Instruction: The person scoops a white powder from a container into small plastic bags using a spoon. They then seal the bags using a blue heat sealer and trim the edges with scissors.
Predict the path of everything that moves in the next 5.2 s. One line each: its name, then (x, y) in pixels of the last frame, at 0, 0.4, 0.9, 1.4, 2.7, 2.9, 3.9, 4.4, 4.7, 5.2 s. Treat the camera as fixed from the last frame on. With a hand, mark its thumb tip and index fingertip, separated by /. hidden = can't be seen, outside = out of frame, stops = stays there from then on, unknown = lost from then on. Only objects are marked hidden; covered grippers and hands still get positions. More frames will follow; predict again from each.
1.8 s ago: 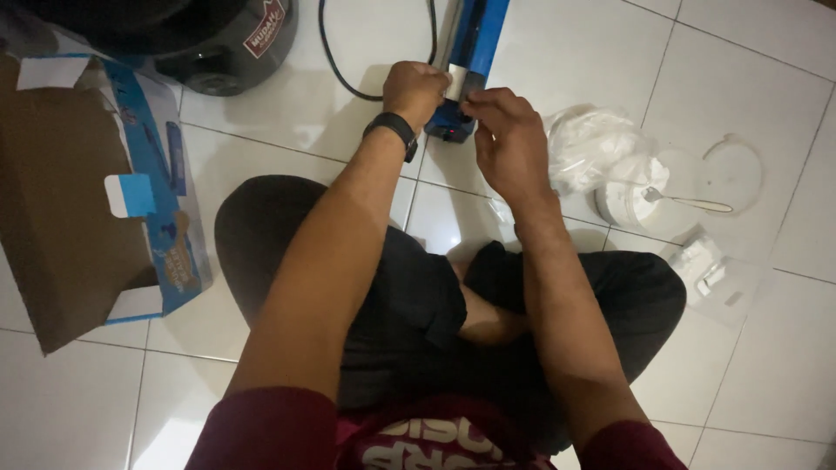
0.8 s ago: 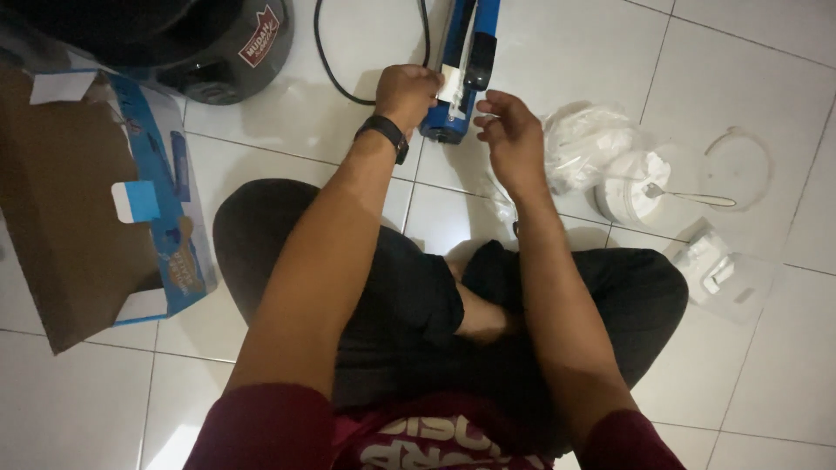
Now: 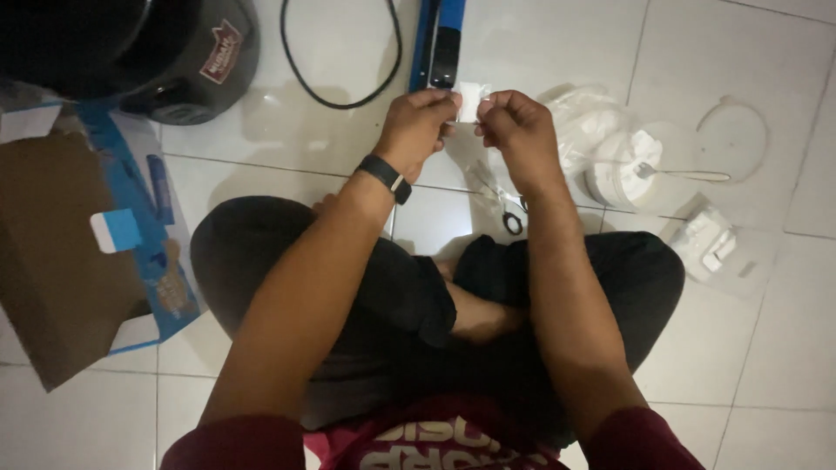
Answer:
small packet of white powder: (469, 102) (516, 136) (549, 149) (535, 139) (549, 136) (548, 138) (553, 147) (540, 137) (522, 134) (499, 127)
left hand: (461, 98)/(462, 99) (523, 140)/(525, 122) (540, 136)/(541, 136) (526, 124)/(529, 123) (535, 144)/(542, 123) (537, 147)/(545, 125) (501, 114)/(529, 131) (504, 137)/(533, 121) (511, 126)/(525, 118) (488, 115)/(491, 113)
right hand: (483, 108)/(479, 111) (538, 141)/(538, 129) (573, 129)/(578, 114) (558, 133)/(557, 132) (570, 126)/(576, 134) (564, 131)/(572, 126) (582, 127)/(584, 140) (548, 126)/(549, 139) (546, 124)/(542, 135) (521, 118)/(516, 124)

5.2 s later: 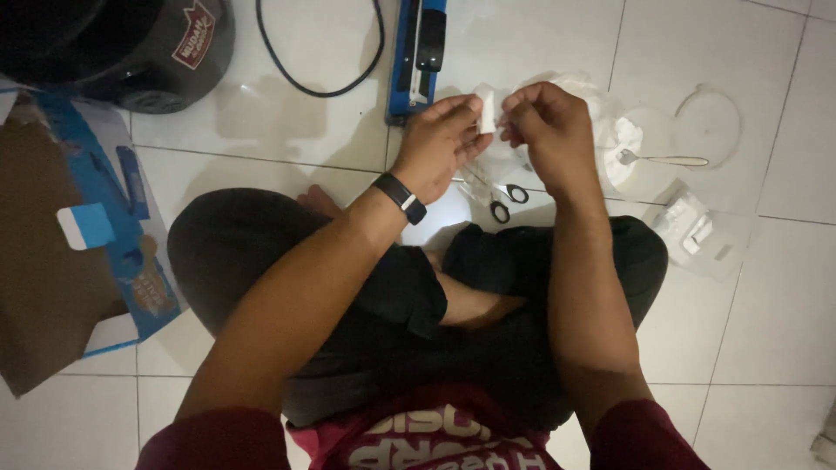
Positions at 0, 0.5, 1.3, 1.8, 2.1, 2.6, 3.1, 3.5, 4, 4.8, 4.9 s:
small packet of white powder: (489, 112) (422, 88) (405, 71) stops
left hand: (477, 100)/(479, 99) (412, 82)/(415, 74) (392, 74)/(402, 67) stops
right hand: (511, 103)/(506, 108) (442, 78)/(438, 86) (426, 72)/(422, 77) (488, 33)/(480, 15) (454, 87)/(444, 82) (442, 93)/(419, 68) (482, 66)/(470, 33) (465, 81)/(418, 52) (460, 88)/(417, 61) (440, 118)/(409, 95) (440, 119)/(408, 96)

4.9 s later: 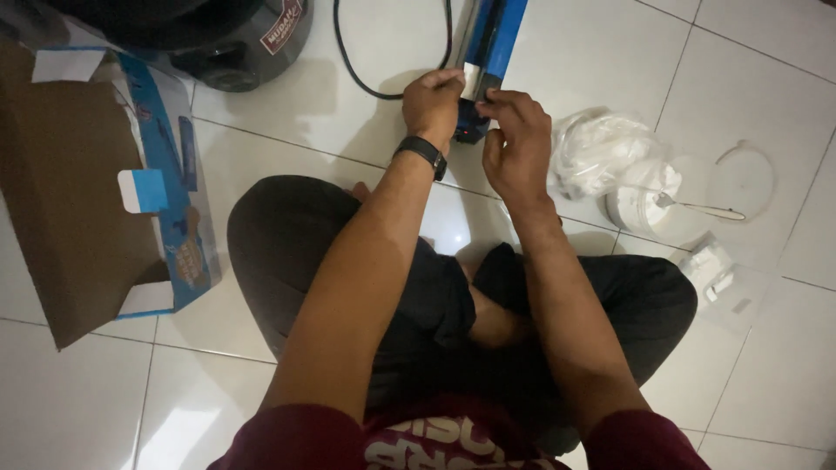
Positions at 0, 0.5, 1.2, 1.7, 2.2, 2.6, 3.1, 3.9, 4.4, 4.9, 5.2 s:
blue heat sealer: (487, 65) (488, 66) (494, 83) stops
small packet of white powder: (470, 81) (471, 78) (472, 80) (477, 78) (479, 70) (479, 73) (478, 73) (479, 99) (509, 146) (575, 180) (579, 181)
left hand: (459, 80)/(465, 72) (463, 77)/(467, 72) (463, 77)/(470, 72) (467, 77)/(473, 67) (479, 74)/(475, 62) (481, 65)/(474, 58) (479, 67)/(474, 58) (474, 99)/(472, 82) (512, 154)/(510, 125) (567, 167)/(566, 164) (567, 171)/(566, 164)
right hand: (502, 135)/(478, 108) (503, 133)/(480, 107) (547, 108)/(550, 64) (510, 102)/(501, 87) (501, 119)/(485, 104) (498, 115)/(487, 103) (505, 98)/(501, 91) (513, 108)/(501, 101) (536, 157)/(537, 137) (607, 178)/(607, 157) (598, 186)/(595, 171)

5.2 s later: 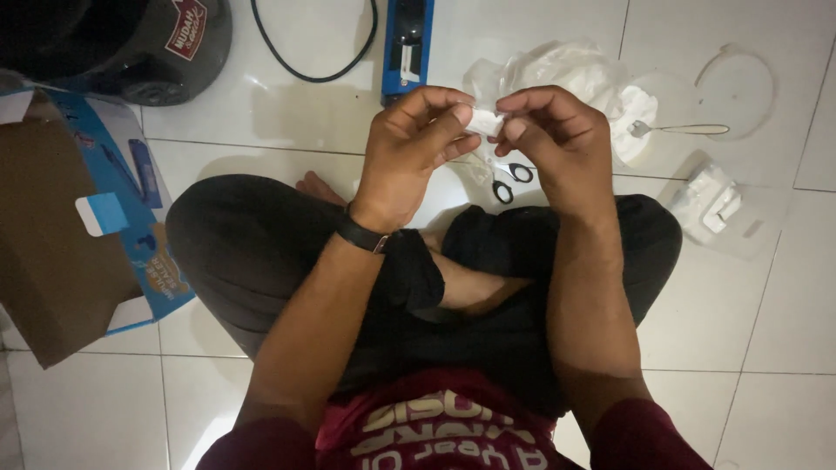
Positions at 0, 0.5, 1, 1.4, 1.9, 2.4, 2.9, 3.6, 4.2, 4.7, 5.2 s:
small packet of white powder: (485, 121) (484, 126) (482, 111) (485, 111) (498, 116) (503, 135) (498, 133) (497, 135) (483, 124) stops
left hand: (466, 113)/(466, 106) (480, 124)/(482, 109) (470, 120)/(482, 134) (476, 126)/(491, 139) (462, 138)/(495, 138) (499, 142)/(496, 95) (503, 144)/(500, 106) (492, 135)/(489, 121) (486, 124)/(485, 117) (480, 123)/(482, 122) (469, 114)/(481, 112)
right hand: (507, 122)/(502, 107) (505, 118)/(505, 116) (516, 126)/(518, 110) (517, 122)/(528, 110) (522, 121)/(533, 103) (526, 126)/(535, 102) (520, 128)/(530, 99) (521, 119)/(523, 105) (492, 136)/(503, 104) (493, 132)/(504, 104) (504, 127)/(508, 114)

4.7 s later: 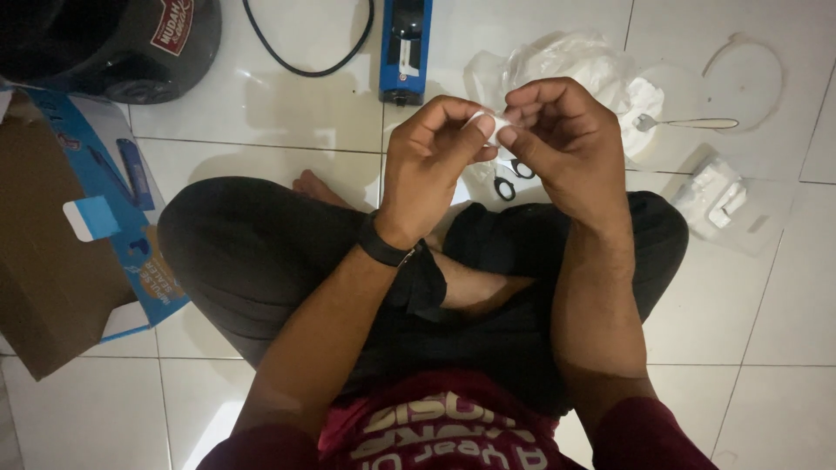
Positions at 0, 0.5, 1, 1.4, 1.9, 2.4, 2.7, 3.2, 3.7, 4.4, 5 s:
small packet of white powder: (489, 125) (492, 124) (655, 140) (758, 220) (727, 205) stops
small empty clear plastic bag: hidden hidden (488, 163) (488, 163) (488, 163) (485, 150) (487, 155) (481, 167) (443, 154) (418, 128) (409, 128)
black-handled scissors: (504, 174) (504, 174) (504, 174) (504, 174) (504, 174) (504, 174) (504, 174) (504, 174) (504, 174) (482, 127) (501, 167)
left hand: (487, 123)/(488, 122) (474, 114)/(487, 111) (503, 137)/(510, 106) (526, 145)/(529, 125) (520, 104)/(519, 92) (466, 147)/(463, 133) (482, 146)/(476, 122) (467, 172)/(466, 179) (428, 145)/(435, 129) (413, 129)/(427, 111) (385, 110)/(404, 101)
right hand: (499, 132)/(511, 102) (511, 126)/(514, 112) (667, 147)/(679, 142) (791, 231)/(793, 224) (645, 120)/(626, 103) (511, 170)/(501, 165) (494, 175)/(495, 158) (496, 170)/(493, 146) (445, 148)/(443, 140) (500, 145)/(501, 140) (501, 169)/(502, 154)

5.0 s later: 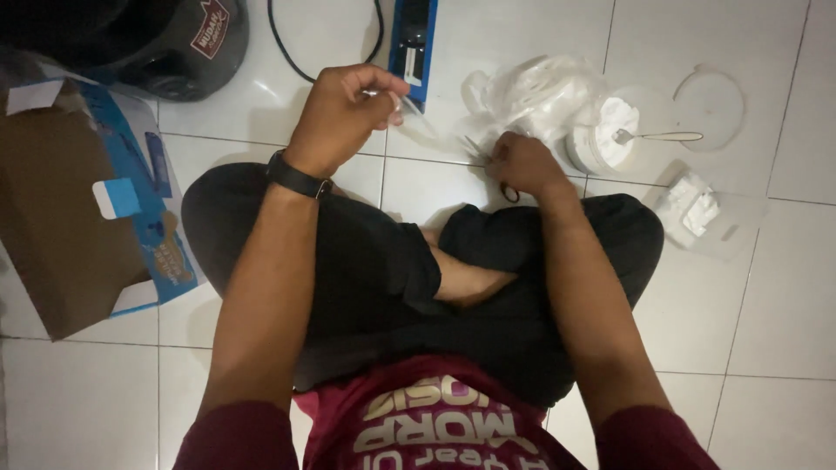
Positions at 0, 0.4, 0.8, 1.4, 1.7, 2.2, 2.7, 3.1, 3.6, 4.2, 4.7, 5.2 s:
small empty clear plastic bag: (413, 115) (428, 113) (465, 134) (482, 137) (479, 133) (482, 134) (482, 128) (482, 135) (480, 141) (483, 139) (481, 142) (475, 143)
left hand: (393, 98)/(410, 92) (406, 84)/(418, 85) (447, 125)/(452, 124) (477, 129)/(486, 116) (476, 119)/(480, 110) (465, 120)/(487, 116) (477, 107)/(480, 118) (481, 121)/(482, 133) (482, 125)/(484, 135) (490, 141)/(485, 122) (483, 125)/(484, 124) (480, 116)/(482, 132)
right hand: (494, 171)/(496, 159) (494, 185)/(494, 185) (505, 196)/(494, 187) (490, 124)/(494, 110) (491, 119)/(493, 111) (501, 117)/(496, 114) (508, 120)/(493, 120) (498, 122)/(489, 121) (496, 123)/(491, 124) (495, 122)/(498, 126) (492, 122)/(497, 124) (491, 128)/(494, 130)

